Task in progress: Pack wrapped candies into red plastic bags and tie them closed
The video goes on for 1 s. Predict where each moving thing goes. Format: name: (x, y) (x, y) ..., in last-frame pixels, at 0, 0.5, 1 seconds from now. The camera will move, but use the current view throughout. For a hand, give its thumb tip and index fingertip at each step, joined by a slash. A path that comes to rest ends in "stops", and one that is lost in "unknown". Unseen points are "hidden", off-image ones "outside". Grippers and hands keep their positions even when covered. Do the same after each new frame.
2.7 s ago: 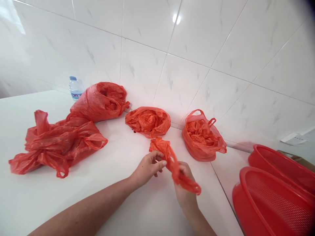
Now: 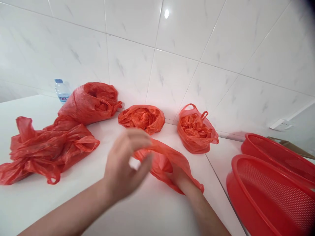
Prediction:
empty red plastic bag: hidden (152, 166) (158, 171)
left hand: (151, 155)/(154, 151) (135, 165)/(142, 162) (151, 167)/(157, 164)

